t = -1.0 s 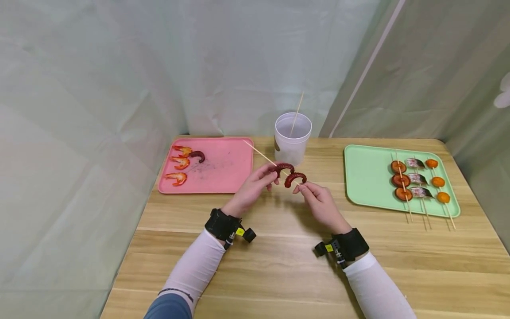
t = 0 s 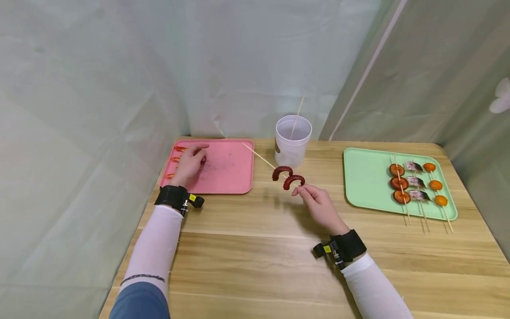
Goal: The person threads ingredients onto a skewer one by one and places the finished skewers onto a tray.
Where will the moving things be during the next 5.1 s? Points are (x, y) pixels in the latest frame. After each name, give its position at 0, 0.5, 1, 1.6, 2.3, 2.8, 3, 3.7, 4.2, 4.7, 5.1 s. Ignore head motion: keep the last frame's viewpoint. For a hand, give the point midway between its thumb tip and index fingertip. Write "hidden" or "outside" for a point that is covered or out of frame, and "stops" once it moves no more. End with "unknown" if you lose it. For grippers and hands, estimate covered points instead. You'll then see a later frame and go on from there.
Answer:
dark red octopus tentacle: (294, 179) (295, 179) (294, 179) (295, 179) (294, 179) (293, 179) (292, 181) (291, 182) (292, 188) stops
dark red octopus tentacle: (282, 169) (283, 169) (283, 170) (283, 170) (282, 170) (281, 170) (281, 172) (279, 174) (278, 179) stops
dark red octopus tentacle: (203, 159) (200, 156) (201, 156) (201, 155) (205, 137) (243, 144) (241, 144) (238, 146) (249, 153) (259, 157) (259, 157)
left hand: (197, 147) (188, 152) (188, 154) (188, 154) (193, 139) (232, 150) (231, 151) (229, 151) (238, 158) (249, 162) (248, 156)

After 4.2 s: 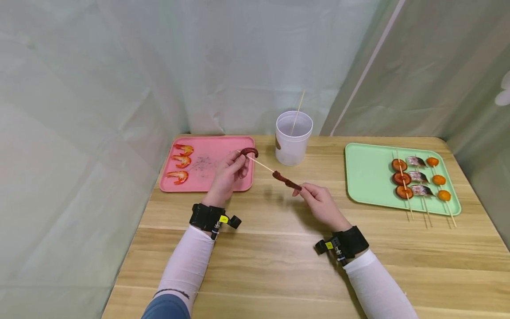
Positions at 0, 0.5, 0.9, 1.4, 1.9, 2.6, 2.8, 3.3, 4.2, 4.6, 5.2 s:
wooden skewer: (271, 171) (272, 169) (271, 170) (269, 171) (271, 170) (334, 163) (366, 161) (384, 180) stops
dark red octopus tentacle: (293, 185) (293, 188) (293, 188) (292, 189) (293, 188) (347, 188) (375, 188) (388, 195) stops
dark red octopus tentacle: (279, 176) (281, 178) (280, 178) (280, 178) (281, 178) (338, 172) (369, 172) (386, 184) stops
dark red octopus tentacle: (249, 151) (259, 155) (259, 154) (252, 160) (267, 168) (328, 159) (362, 157) (383, 172) stops
left hand: (238, 155) (249, 159) (249, 154) (250, 164) (264, 178) (263, 168) (263, 168) (265, 170) (263, 169) (262, 169) (258, 160)
right hand: (288, 192) (289, 192) (289, 191) (288, 191) (289, 191) (344, 194) (371, 195) (385, 202) (384, 200) (387, 204) (374, 188)

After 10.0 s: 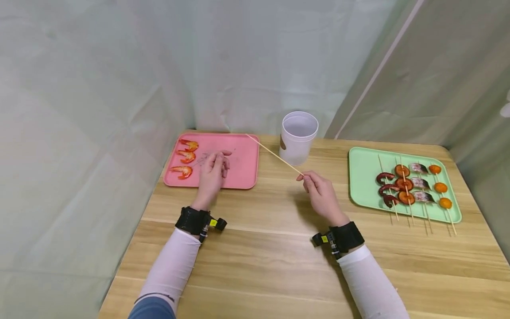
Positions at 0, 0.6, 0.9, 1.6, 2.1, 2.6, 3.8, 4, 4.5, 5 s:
wooden skewer: hidden (281, 155) (282, 153) (283, 152) (282, 153) (289, 148) (287, 165) (285, 166) (277, 163) (270, 158)
orange shrimp: (184, 171) (184, 171) (184, 171) (187, 175) (207, 157) (251, 140) (255, 140) (261, 142) (259, 140) (296, 165)

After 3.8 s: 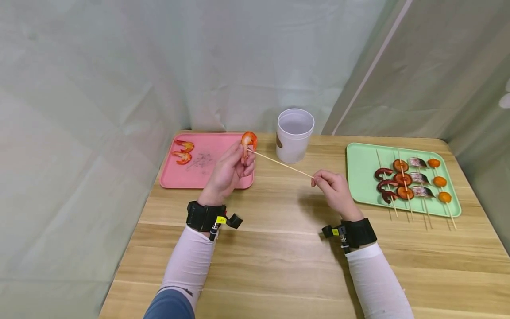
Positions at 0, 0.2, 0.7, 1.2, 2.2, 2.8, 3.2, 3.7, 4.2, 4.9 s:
wooden skewer: (283, 164) (281, 164) (273, 162) (266, 157) (267, 156) (273, 152) stops
orange shrimp: (249, 139) (255, 141) (253, 139) (292, 164) (293, 162) stops
left hand: (239, 145) (242, 148) (240, 151) (274, 176) (276, 168) (223, 152) (182, 146) (170, 154) stops
right hand: (306, 180) (306, 181) (293, 183) (284, 184) (286, 183) (290, 181) stops

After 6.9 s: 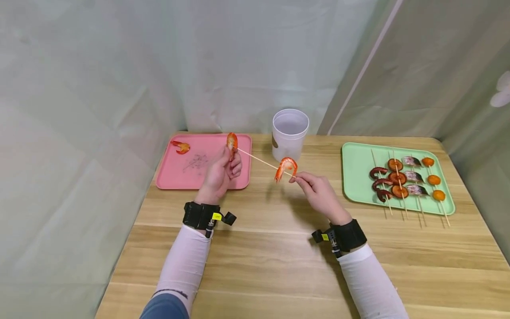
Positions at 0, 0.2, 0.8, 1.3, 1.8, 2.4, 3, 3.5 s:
wooden skewer: (264, 162) (264, 162) (271, 163) (273, 165) (276, 166) (275, 165) (262, 165) (263, 164)
orange shrimp: (287, 164) (288, 164) (293, 162) (296, 164) (300, 164) (298, 165) (285, 168) (287, 166)
orange shrimp: (232, 140) (234, 140) (238, 144) (240, 146) (242, 147) (247, 147) (267, 162) (270, 160)
left hand: (222, 148) (224, 149) (229, 154) (233, 156) (232, 160) (235, 157) (253, 170) (258, 172)
right hand: (285, 180) (285, 180) (291, 179) (295, 180) (299, 181) (299, 184) (284, 186) (284, 185)

